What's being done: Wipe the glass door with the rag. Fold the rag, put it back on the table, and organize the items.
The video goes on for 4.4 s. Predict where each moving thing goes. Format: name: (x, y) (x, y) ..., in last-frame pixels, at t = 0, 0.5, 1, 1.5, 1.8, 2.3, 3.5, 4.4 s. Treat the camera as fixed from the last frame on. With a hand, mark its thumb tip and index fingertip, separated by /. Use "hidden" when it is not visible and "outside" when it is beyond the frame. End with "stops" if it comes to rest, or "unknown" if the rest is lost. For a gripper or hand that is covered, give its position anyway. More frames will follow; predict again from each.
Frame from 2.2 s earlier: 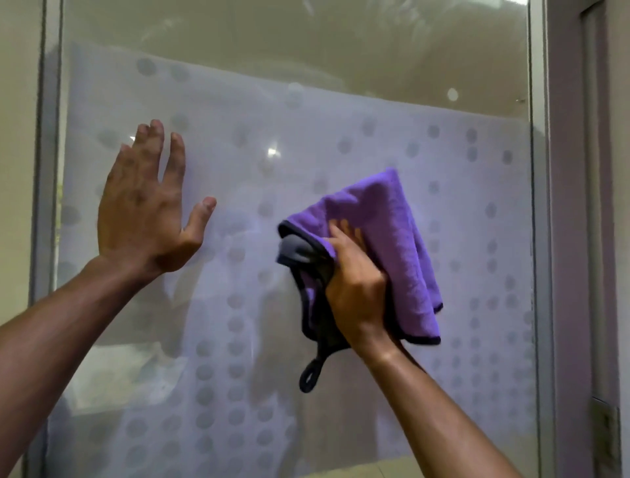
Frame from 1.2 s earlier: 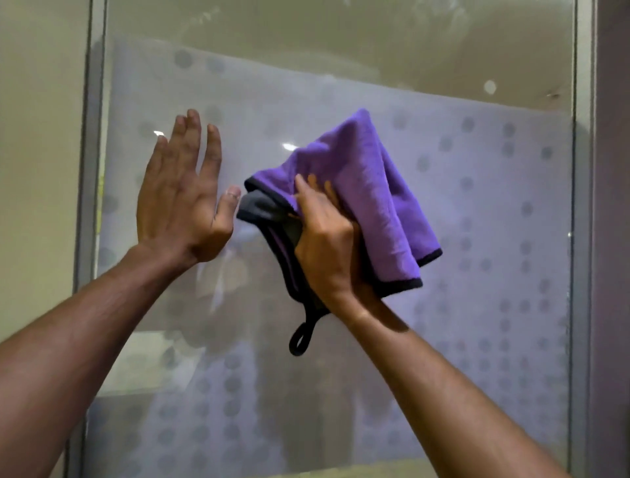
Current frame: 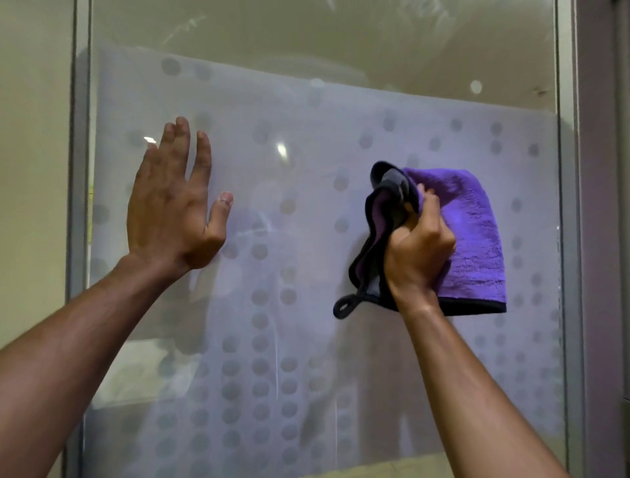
purple rag with black trim: (431, 241) (378, 174) (364, 261) (382, 194) (322, 262) (335, 264) (211, 340) hidden
left hand: (224, 190)/(195, 128) (226, 191)/(195, 128) (224, 190)/(194, 129) (225, 190)/(196, 129) (225, 191)/(198, 130) (220, 196)/(201, 142) (172, 269)/(169, 253) unknown
right hand: (420, 215)/(424, 190) (346, 154)/(344, 121) (334, 259)/(327, 253) (352, 182)/(352, 149) (292, 260)/(286, 239) (307, 255)/(306, 228) (225, 310)/(229, 277) unknown

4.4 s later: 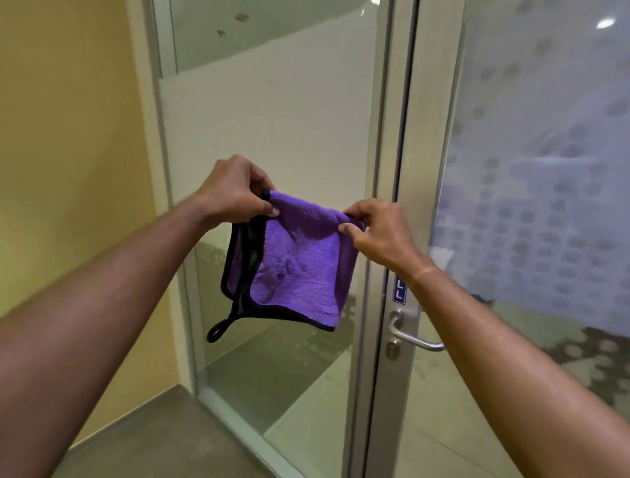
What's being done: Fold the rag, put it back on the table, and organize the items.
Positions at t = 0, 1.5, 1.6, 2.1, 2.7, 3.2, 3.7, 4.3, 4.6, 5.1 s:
right hand: (342, 225)/(343, 219) outside unknown

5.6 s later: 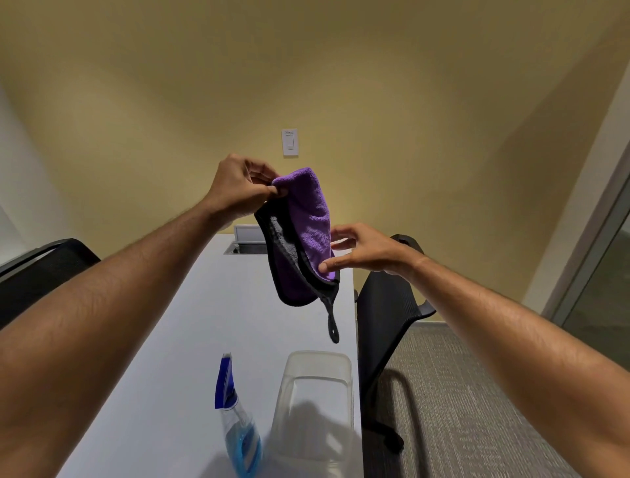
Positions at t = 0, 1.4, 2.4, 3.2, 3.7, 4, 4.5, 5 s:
purple rag with black trim: (300, 239) (317, 275) (298, 287) (299, 295) (309, 314) (312, 323) (315, 342) (316, 366)
left hand: (281, 195)/(281, 184) (291, 266)/(290, 252) (277, 260)/(275, 252) (274, 280)/(270, 269) (287, 306)/(277, 293) (300, 313)/(286, 304) (306, 332)/(292, 327) (306, 357)/(292, 352)
right hand: (320, 266)/(315, 242) (339, 272)/(340, 262) (326, 301)/(326, 277) (329, 292)/(335, 285) (339, 310)/(343, 302) (340, 318)/(345, 313) (334, 335)/(341, 337) (335, 357)/(341, 359)

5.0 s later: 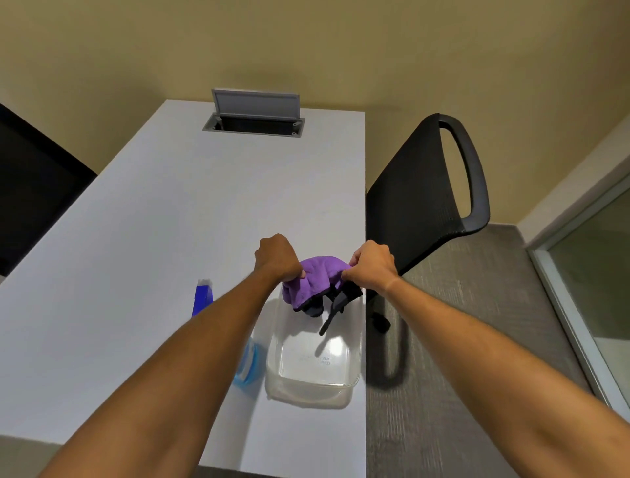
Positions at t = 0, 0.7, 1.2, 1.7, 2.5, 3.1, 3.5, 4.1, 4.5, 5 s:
spray bottle with blue trigger head: (231, 341) (231, 341) (231, 341) (231, 341) (231, 341) (231, 341) (231, 341) (216, 343) (212, 313) (294, 301)
left hand: (310, 274)/(293, 266) (299, 279)/(293, 269) (324, 292)/(305, 238) (326, 308)/(302, 244) (305, 429)/(280, 347) (201, 421)/(192, 370) (207, 361)/(212, 323) (204, 351)/(209, 328) (201, 332)/(198, 306) (286, 322)/(284, 289)
right hand: (344, 274)/(352, 277) (338, 276)/(347, 273) (325, 282)/(347, 242) (313, 297)/(351, 248) (286, 395)/(329, 321) (211, 409)/(258, 342) (203, 365)/(247, 338) (202, 358)/(230, 340) (210, 335)/(228, 309) (295, 328)/(303, 300)

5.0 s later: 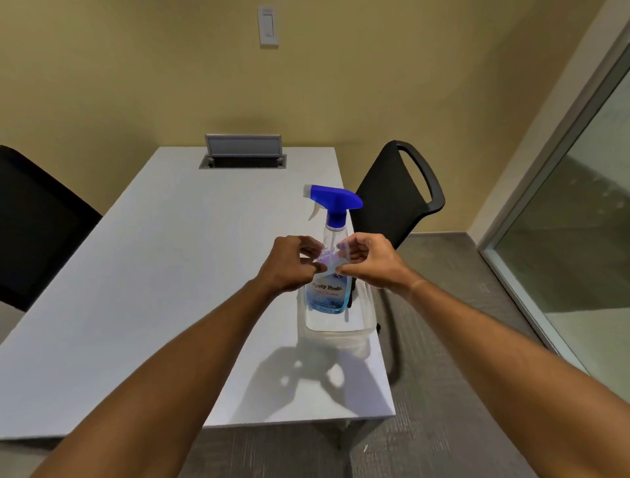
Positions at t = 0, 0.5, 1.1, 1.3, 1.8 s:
spray bottle with blue trigger head: (332, 253) (340, 287) (341, 297) stops
left hand: (328, 268)/(322, 249) (338, 302)/(330, 288) (338, 313)/(331, 299) (337, 313)/(332, 299) (329, 320)/(317, 287)
right hand: (336, 269)/(337, 251) (346, 302)/(344, 282) (347, 317)/(344, 295) (347, 318)/(345, 296) (358, 312)/(353, 275)

